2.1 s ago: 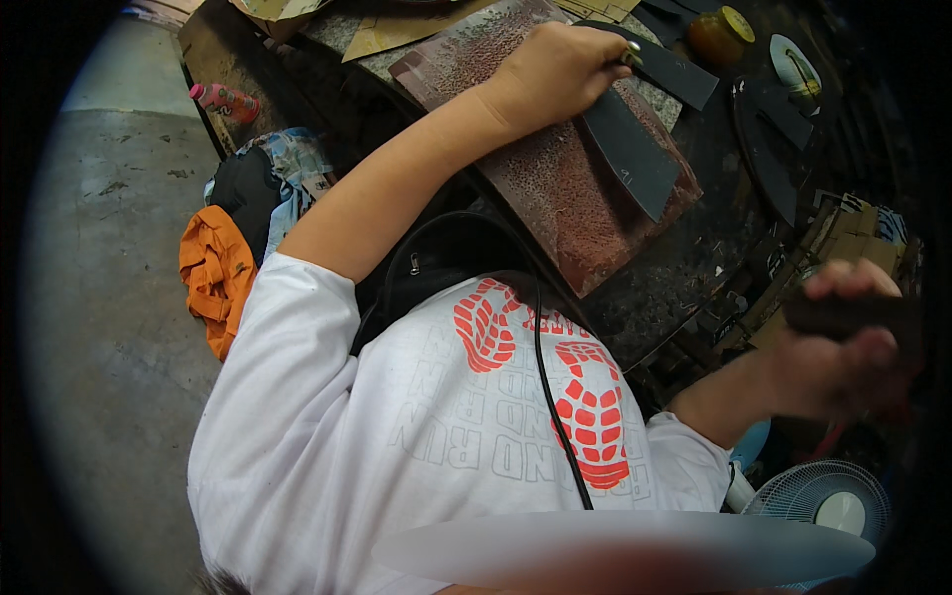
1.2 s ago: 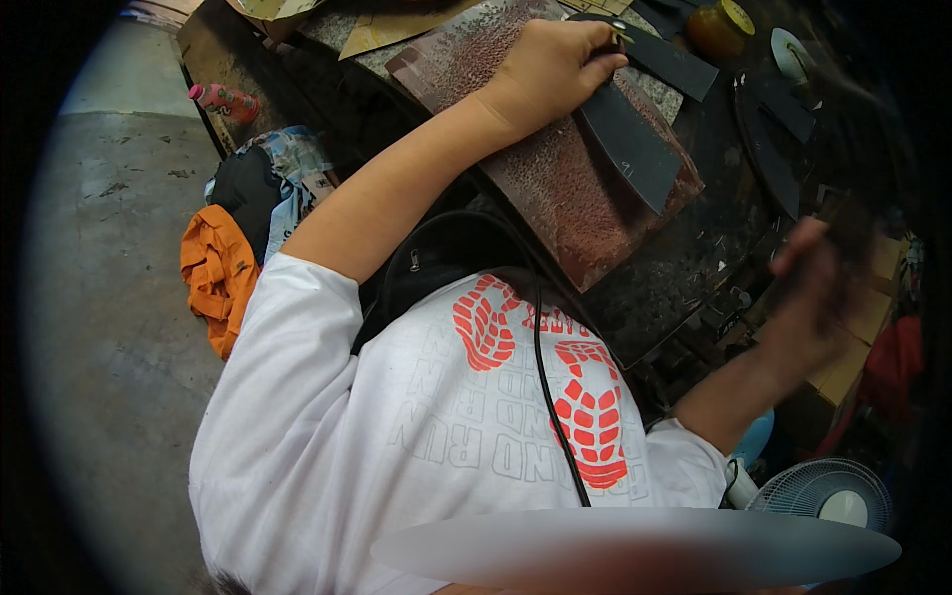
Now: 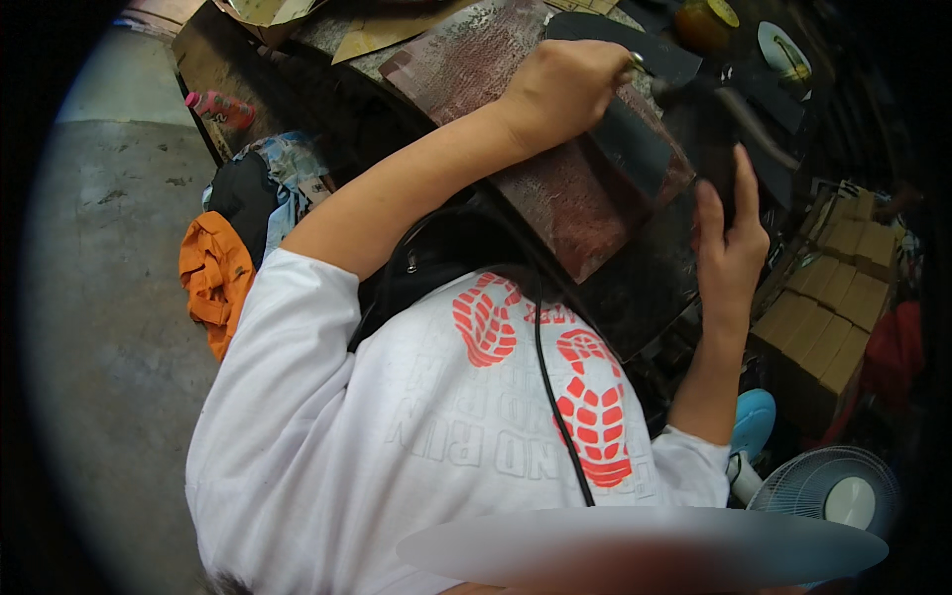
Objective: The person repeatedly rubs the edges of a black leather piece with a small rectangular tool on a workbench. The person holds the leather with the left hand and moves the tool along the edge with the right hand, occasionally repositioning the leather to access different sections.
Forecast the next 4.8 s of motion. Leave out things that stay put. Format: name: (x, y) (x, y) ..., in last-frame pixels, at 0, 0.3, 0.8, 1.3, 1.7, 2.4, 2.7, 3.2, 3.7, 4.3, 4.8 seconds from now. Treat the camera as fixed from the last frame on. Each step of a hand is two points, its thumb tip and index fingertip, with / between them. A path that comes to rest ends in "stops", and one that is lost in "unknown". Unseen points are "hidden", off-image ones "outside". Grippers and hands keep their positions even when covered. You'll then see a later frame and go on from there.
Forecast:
cobbler's hammer: (717, 146) (687, 164) (879, 382) (715, 162) (790, 165) (824, 176) (724, 155) (705, 173) (718, 168) (858, 326) (694, 180)
small metal punch tool: (634, 62) (583, 31) (594, 36) (624, 50) (651, 81) (615, 43) (652, 83) (604, 42) (634, 60) (634, 65) (602, 42)
black U-shaped leather piece: (625, 137) (604, 124) (612, 128) (616, 129) (631, 147) (616, 132) (633, 143) (614, 133) (627, 140) (625, 139) (611, 133)
left hand: (633, 76)/(623, 63) (594, 43)/(588, 55) (614, 57)/(604, 48) (627, 68)/(610, 58) (641, 89)/(633, 74) (622, 72)/(612, 66) (639, 95)/(636, 80) (616, 62)/(605, 66) (631, 80)/(620, 73) (639, 83)/(632, 70) (616, 57)/(612, 68)
right hand: (705, 179)/(725, 143) (680, 202)/(708, 164) unknown

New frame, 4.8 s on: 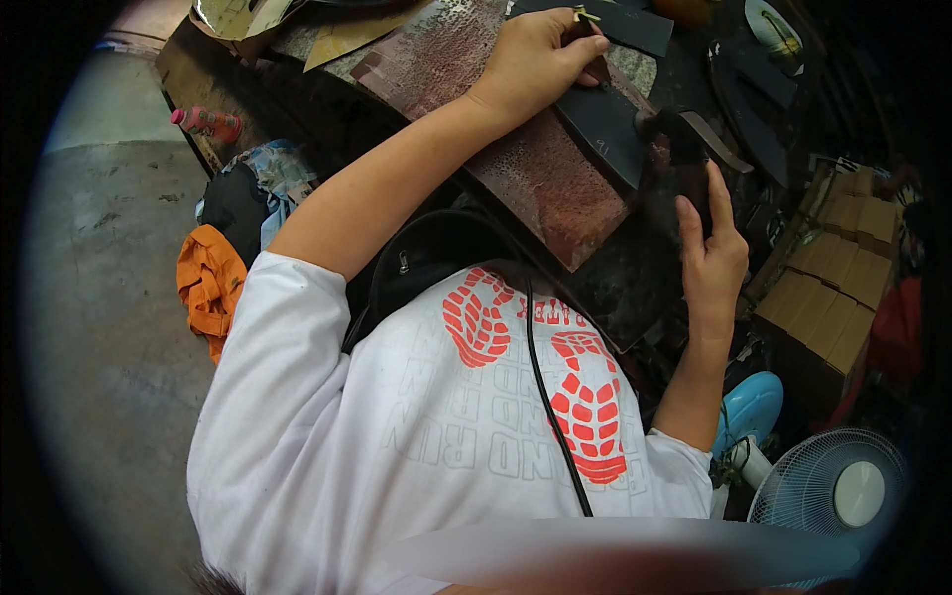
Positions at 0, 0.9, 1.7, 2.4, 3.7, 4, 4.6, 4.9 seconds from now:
cobbler's hammer: (689, 164) (688, 166) (718, 166) (860, 287) (691, 179) (856, 374) (680, 193) (757, 198)
small metal punch tool: (583, 25) (589, 27) (634, 62) (670, 95) (626, 51) (652, 69) (628, 53) (631, 56)
black U-shaped leather piece: (599, 119) (602, 119) (621, 135) (629, 152) (607, 138) (622, 144) (610, 141) (613, 140)
left hand: (599, 40)/(596, 52) (612, 48)/(605, 51) (633, 79)/(628, 69) (648, 105)/(641, 97) (639, 73)/(633, 71) (651, 94)/(641, 80) (643, 75)/(639, 72) (645, 82)/(643, 76)
right hand: (689, 205)/(715, 169) (686, 210)/(713, 173) (702, 211)/(731, 178) (823, 327)/(799, 265) (681, 225)/(702, 195) (873, 424)/(847, 291) (669, 234)/(691, 203) (734, 252)/(760, 222)

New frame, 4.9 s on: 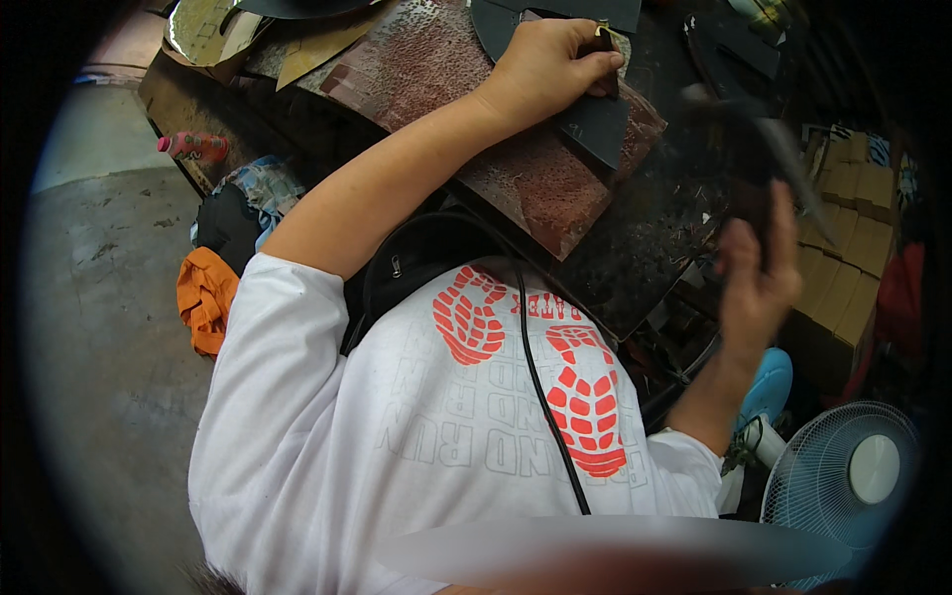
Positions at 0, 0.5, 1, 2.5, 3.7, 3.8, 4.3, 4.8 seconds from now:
cobbler's hammer: (747, 171) (729, 162) (720, 170) (715, 215) (715, 215) (715, 215) hidden hidden
small metal punch tool: (602, 37) (658, 88) (611, 45) (530, 43) (533, 47) (554, 50) (541, 20) (522, 14)
black U-shaped leather piece: (595, 125) (512, 41) (599, 130) outside (751, 64) (724, 73) stops
left hand: (620, 62)/(617, 56) (635, 98)/(640, 88) (625, 65)/(617, 50) (550, 106)/(541, 65) (578, 91)/(549, 65) (587, 99)/(558, 73) (577, 55)/(541, 46) (561, 29)/(544, 23)
right hand: (728, 230)/(753, 196) (699, 225)/(722, 193) (706, 205)/(731, 173) (569, 129)/(593, 81) (785, 131)/(781, 105) (766, 135)/(772, 121) outside unknown

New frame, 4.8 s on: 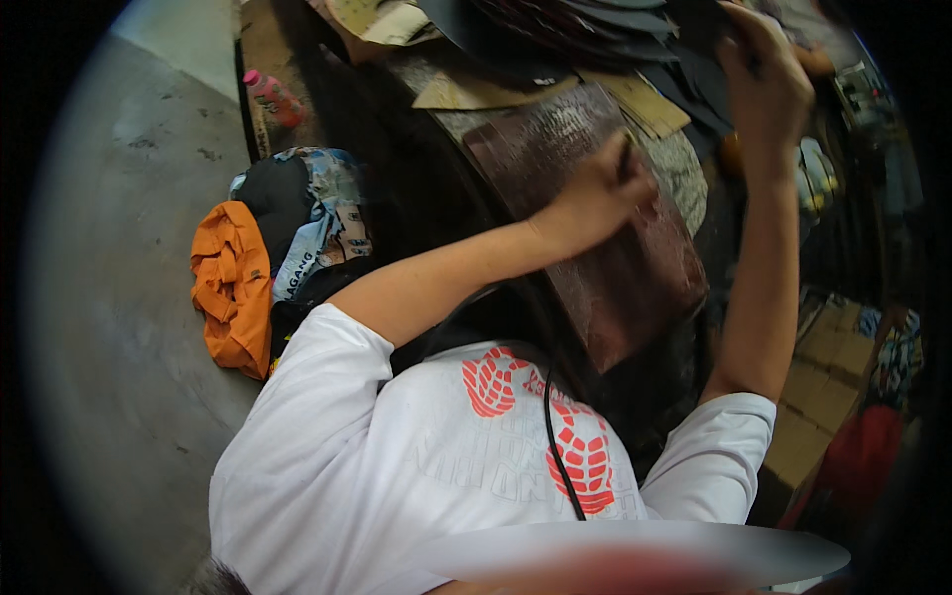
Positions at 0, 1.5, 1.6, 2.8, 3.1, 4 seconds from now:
cobbler's hammer: hidden (725, 298) (713, 291) (696, 277) stops
small metal punch tool: (625, 153) (654, 139) (654, 144) (631, 133) (632, 138) (625, 130)
black U-shaped leather piece: (702, 67) (646, 248) (647, 247) (633, 227) stops
left hand: (648, 180)/(636, 167) (627, 178)/(631, 143) (628, 175)/(633, 141) (647, 156)/(642, 150) (646, 158)/(642, 152) (638, 150)/(632, 153)
right hand: (723, 28)/outside (714, 345)/(740, 321) (698, 334)/(727, 305) (678, 309)/(705, 281) (679, 311)/(704, 281) (675, 304)/(701, 273)

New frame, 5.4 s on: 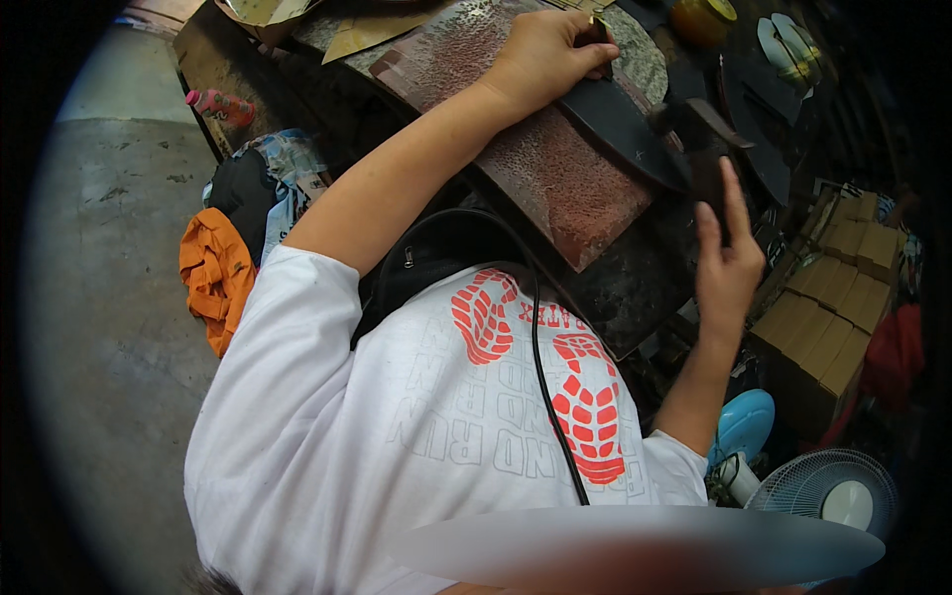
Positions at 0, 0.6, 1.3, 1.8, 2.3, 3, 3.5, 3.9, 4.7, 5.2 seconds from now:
cobbler's hammer: (702, 153) (691, 159) (721, 153) (700, 168) (685, 167) (689, 145) (688, 143) (683, 139) (817, 140) (688, 139)
small metal punch tool: (597, 30) (583, 24) (647, 66) (600, 38) (592, 38) (596, 15) (575, 7) (580, 16) (646, 51) (595, 20)
black U-shaped leather piece: (619, 126) (614, 124) (641, 148) (621, 136) (620, 125) (615, 111) (608, 102) (609, 109) (638, 131) (615, 114)
left hand: (608, 47)/(598, 50) (610, 44)/(602, 49) (633, 73)/(623, 66) (612, 45)/(606, 54) (608, 55)/(605, 53) (617, 36)/(611, 30) (593, 23)/(576, 22) (604, 36)/(596, 31) (636, 60)/(633, 49) (613, 41)/(608, 38)
right hand: (707, 208)/(733, 168) (694, 217)/(722, 174) (714, 214)/(747, 173) (695, 220)/(723, 181) (677, 219)/(706, 180) (689, 190)/(709, 152) (688, 188)/(706, 149) (687, 183)/(708, 145) (797, 169)/(812, 128) (690, 185)/(710, 149)

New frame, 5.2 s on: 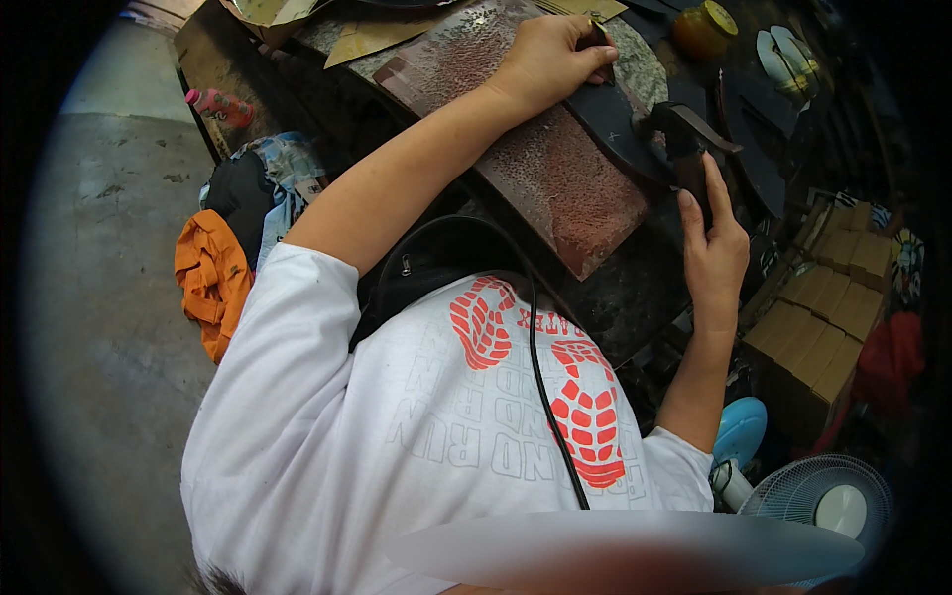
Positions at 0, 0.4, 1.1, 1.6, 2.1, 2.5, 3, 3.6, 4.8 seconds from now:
cobbler's hammer: (684, 152) (860, 276) (852, 246) (686, 170) (864, 366) (865, 346) (690, 177) (862, 360) (714, 184)
small metal punch tool: (597, 33) (651, 70) (623, 50) (597, 35) (628, 55) (613, 47) (610, 47) (641, 72) (642, 73)
black U-shaped leather piece: (613, 126) (639, 145) (631, 139) (617, 130) (632, 139) (629, 139) (621, 136) (641, 146) (643, 149)
left hand: (614, 54)/(609, 51) (638, 83)/(634, 75) (632, 73)/(626, 60) (613, 51)/(607, 57) (633, 73)/(623, 58) (627, 67)/(617, 57) (626, 65)/(621, 64) (640, 90)/(635, 79) (646, 91)/(640, 82)
right hand: (685, 196)/(706, 161) (808, 249)/(804, 185) (827, 284)/(823, 225) (678, 216)/(704, 177) (872, 401)/(881, 310) (867, 388)/(864, 318) (687, 215)/(713, 182) (872, 373)/(859, 275) (697, 225)/(725, 191)

